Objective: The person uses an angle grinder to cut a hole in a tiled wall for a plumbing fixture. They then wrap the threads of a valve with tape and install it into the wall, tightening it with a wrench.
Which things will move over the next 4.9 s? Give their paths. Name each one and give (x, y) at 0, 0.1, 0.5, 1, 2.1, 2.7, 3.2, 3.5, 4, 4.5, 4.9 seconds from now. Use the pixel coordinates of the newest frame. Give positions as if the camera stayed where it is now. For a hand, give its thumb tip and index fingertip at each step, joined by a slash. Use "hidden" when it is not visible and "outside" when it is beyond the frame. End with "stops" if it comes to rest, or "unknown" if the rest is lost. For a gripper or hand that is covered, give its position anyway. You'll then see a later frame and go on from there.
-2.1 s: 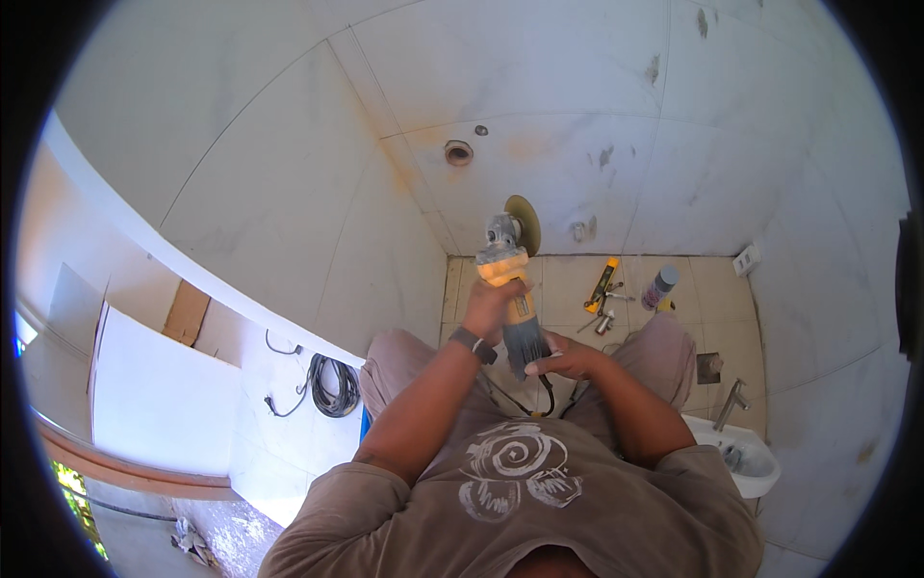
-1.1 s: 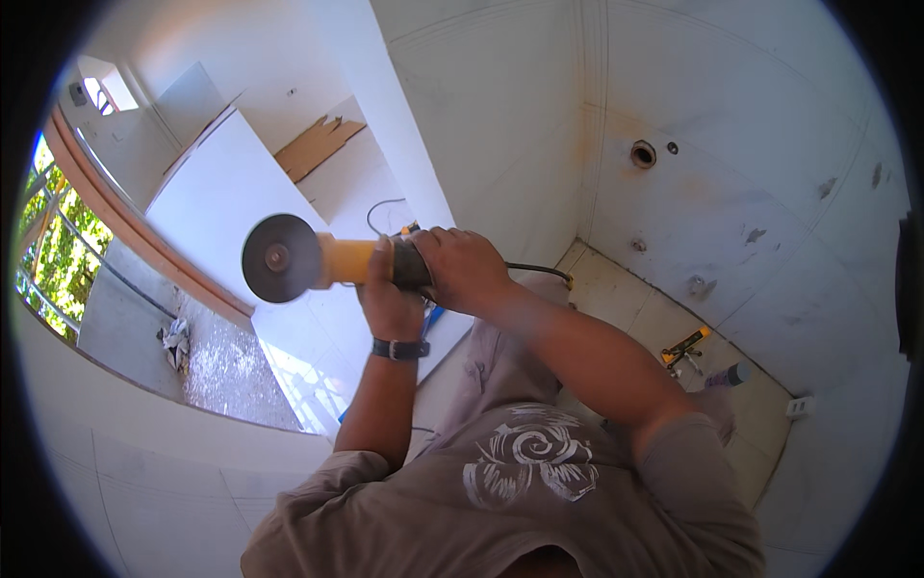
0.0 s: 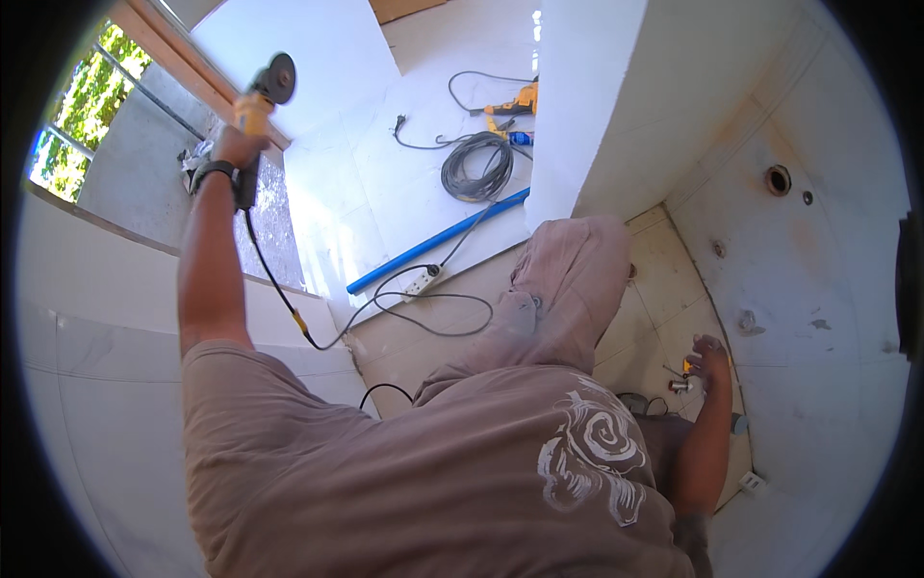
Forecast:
yellow and black angle grinder: (254, 123) (292, 163) (337, 260) (328, 275) (327, 284) (335, 261) stops
chrome angle valve: (679, 386) (679, 386) (679, 386) (679, 386) (679, 386) (679, 386) (679, 386) (679, 386) (679, 386) (666, 378) (725, 300)
left hand: (265, 145)/(240, 139) (300, 182)/(283, 181) (343, 257)/(345, 267) (339, 286)/(330, 292) (335, 291)/(328, 290) (435, 215)/(418, 195) (662, 252)/(681, 218) (702, 288)/(719, 268) (688, 294)/(695, 278) (684, 293)/(694, 282) (712, 312)/(721, 281)
right hand: (695, 335)/(700, 336) (695, 346)/(696, 347) (704, 371)/(705, 376) (706, 377)/(719, 376) (669, 374)/(687, 375) (715, 337)/(717, 338) (740, 365)/(738, 365) (741, 392)/(741, 392) (682, 388)/(681, 393) (663, 378)/(667, 382) (709, 298)/(715, 297)

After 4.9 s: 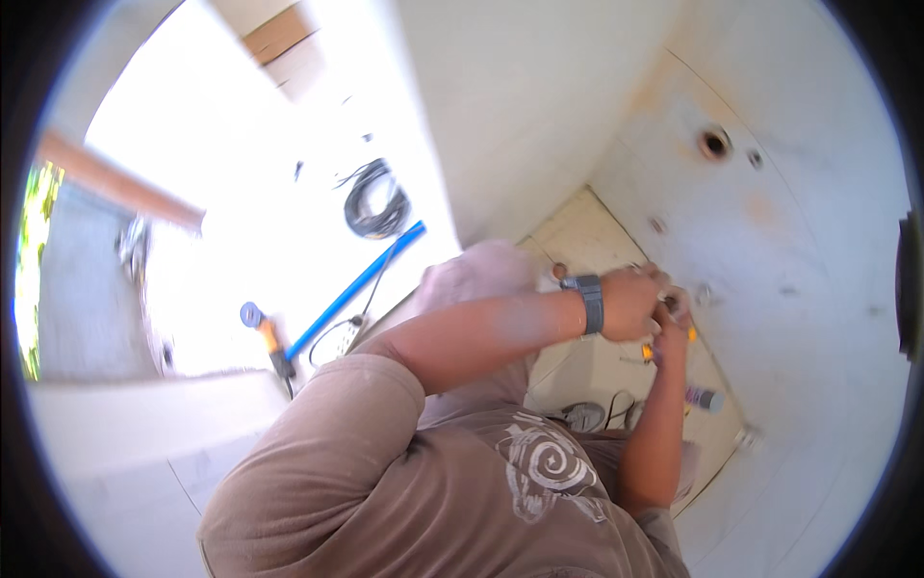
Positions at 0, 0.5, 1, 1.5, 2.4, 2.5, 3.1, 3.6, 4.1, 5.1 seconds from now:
chrome angle valve: (668, 302) (642, 246) (632, 345) (614, 376) (603, 363) (611, 364) (635, 303) (635, 303) (634, 290) (637, 296)
white thread seal tape roll: (438, 225) (438, 225) (438, 225) (454, 233) (425, 262) (548, 258) (660, 287) (654, 299) (638, 308) (635, 309)
left hand: (650, 327)/(659, 285) (373, 237)/(369, 223) (425, 236)/(427, 229) (446, 240)/(448, 244) (398, 283)/(428, 245) (516, 277)/(542, 250) (636, 274)/(646, 285) (634, 288)/(635, 287) (635, 297)/(627, 281) (635, 315)/(641, 285)
right hand: (651, 296)/(659, 292) (678, 220)/(690, 195) (651, 335)/(662, 327) (627, 366)/(638, 361) (583, 349)/(621, 318) (588, 346)/(630, 312) (649, 325)/(674, 297) (647, 312)/(641, 298) (629, 327)/(622, 311) (625, 335)/(624, 316)

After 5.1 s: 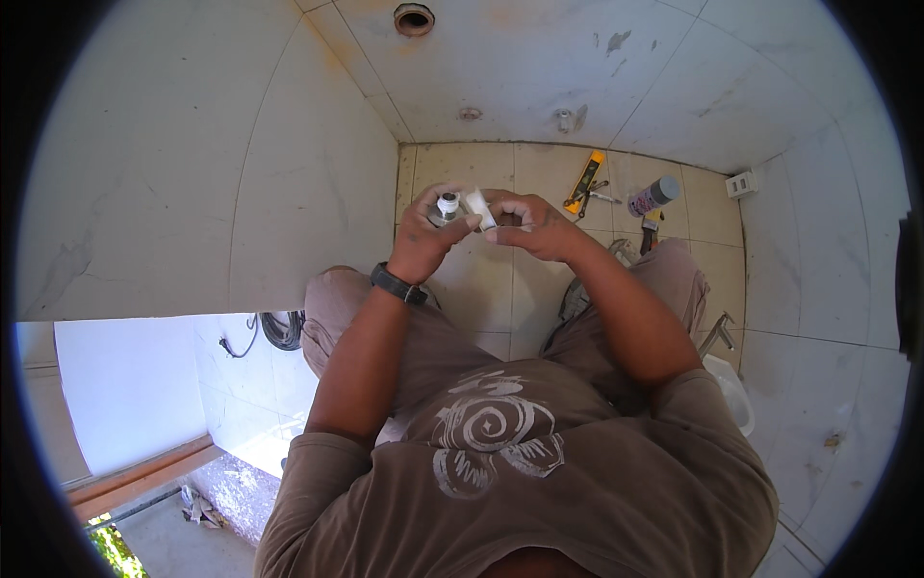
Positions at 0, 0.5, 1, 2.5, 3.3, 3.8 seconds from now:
chrome angle valve: (446, 211) (433, 205) (447, 218) (470, 236) (471, 235) (462, 227)
white thread seal tape roll: (479, 211) (467, 218) (478, 237) (490, 263) (491, 257) (491, 246)
left hand: (476, 219)/(463, 188) (459, 212)/(450, 199) (465, 228)/(457, 212) (481, 252)/(472, 224) (483, 249)/(471, 224) (477, 239)/(463, 215)
right hand: (490, 241)/(478, 224) (476, 251)/(468, 223) (494, 244)/(480, 217) (499, 250)/(490, 230) (493, 222)/(496, 219) (495, 209)/(499, 204)

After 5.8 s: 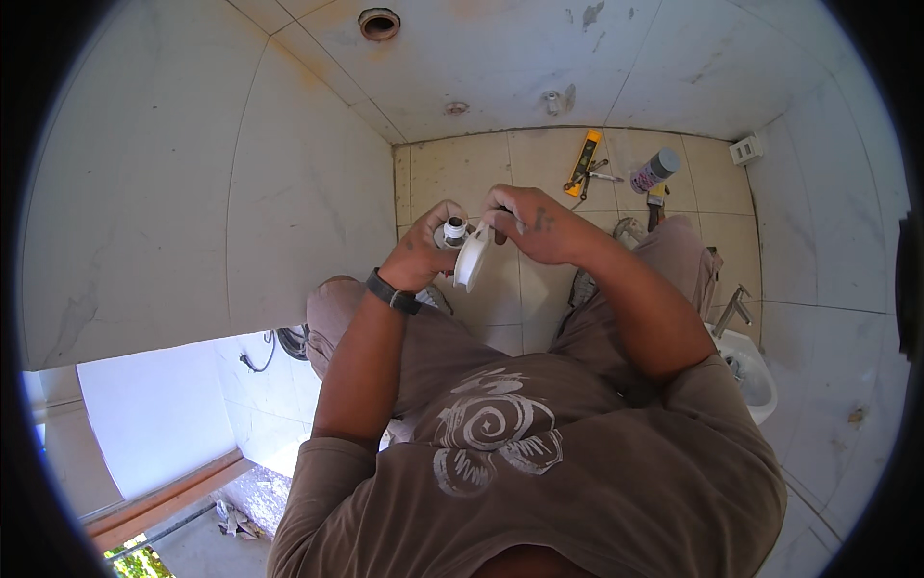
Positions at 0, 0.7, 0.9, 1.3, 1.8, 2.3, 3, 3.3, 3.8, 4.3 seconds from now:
chrome angle valve: (452, 234) (440, 218) (417, 201) (456, 216) (475, 228) (477, 239) (488, 248) (473, 227) (460, 220) (467, 228)
white thread seal tape roll: (471, 259) (473, 240) (457, 206) (486, 203) (480, 172) (499, 171) (473, 182) (489, 190) (503, 206) (476, 237)
left hand: (470, 250)/(462, 229) (461, 229)/(449, 206) (449, 205)/(433, 193) (474, 218)/(466, 207) (492, 250)/(491, 231) (477, 214)/(493, 222) (496, 247)/(503, 241) (476, 220)/(484, 215) (460, 206)/(468, 208) (488, 233)/(486, 216)
right hand: (487, 220)/(492, 221) (506, 169)/(511, 170) (469, 218)/(473, 204) (501, 209)/(485, 172) (485, 171)/(475, 142) (506, 171)/(491, 138) (477, 180)/(479, 158) (495, 191)/(490, 187) (504, 229)/(506, 212) (482, 259)/(475, 245)

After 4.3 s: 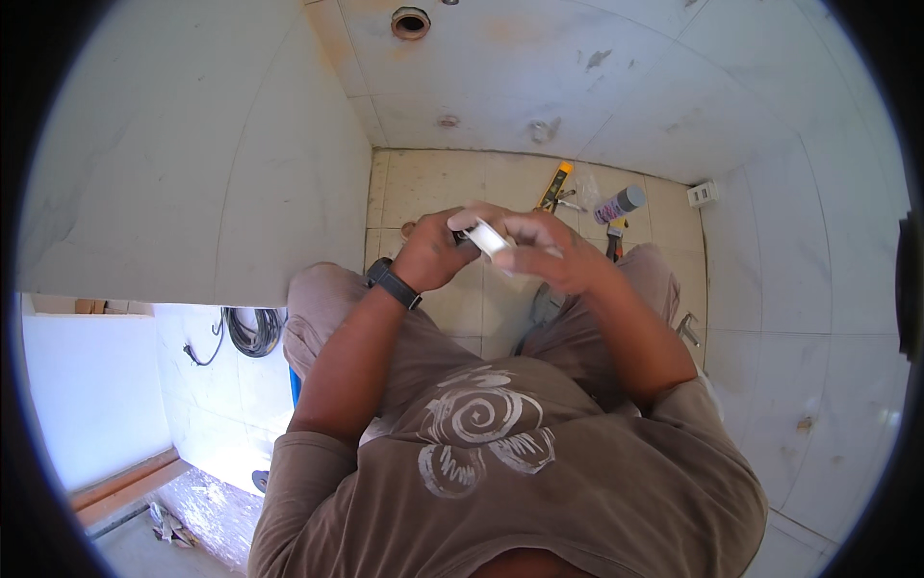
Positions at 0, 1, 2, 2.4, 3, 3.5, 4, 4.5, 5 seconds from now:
chrome angle valve: (462, 236) (457, 238) (473, 237) (470, 238) (474, 244) (463, 229) (450, 220) (473, 240) (456, 222)
white thread seal tape roll: (488, 240) (474, 234) (485, 206) (487, 207) (489, 209) (481, 219) (492, 257) (481, 192) (488, 251)
left hand: (483, 242)/(481, 228) (483, 245)/(477, 230) (480, 238)/(480, 239) (481, 248)/(476, 236) (474, 234)/(480, 233) (469, 237)/(467, 229) (462, 228)/(455, 215) (481, 250)/(477, 237) (469, 230)/(460, 218)
right hand: (496, 259)/(481, 249) (485, 261)/(470, 241) (486, 216)/(486, 222) (480, 226)/(495, 218) (489, 241)/(495, 216) (483, 252)/(483, 232) (500, 278)/(497, 264) (493, 195)/(480, 205) (495, 266)/(482, 257)

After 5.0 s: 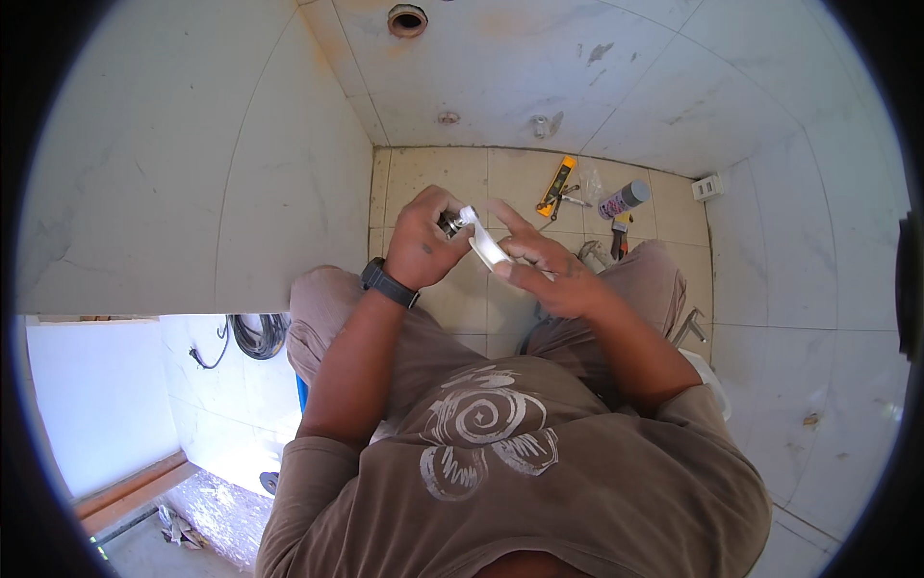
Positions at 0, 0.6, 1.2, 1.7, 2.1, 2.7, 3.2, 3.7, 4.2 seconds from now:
chrome angle valve: (458, 223) (463, 223) (462, 240) (468, 227) (458, 222) (467, 226) (456, 217) (479, 238) (470, 227)
white thread seal tape roll: (491, 251) (493, 218) (479, 232) (494, 216) (495, 251) (486, 200) (490, 246) (481, 189) (496, 223)
left hand: (471, 230)/(462, 218) (472, 233)/(467, 222) (488, 247)/(484, 233) (477, 236)/(472, 224) (471, 228)/(463, 217) (476, 236)/(472, 223) (469, 227)/(462, 216) (488, 251)/(484, 236) (482, 239)/(483, 225)
right hand: (498, 267)/(485, 257) (494, 234)/(501, 235) (492, 243)/(467, 239) (493, 238)/(496, 236) (497, 273)/(489, 257) (492, 210)/(489, 218) (498, 261)/(486, 249) (487, 203)/(482, 213) (493, 237)/(497, 241)

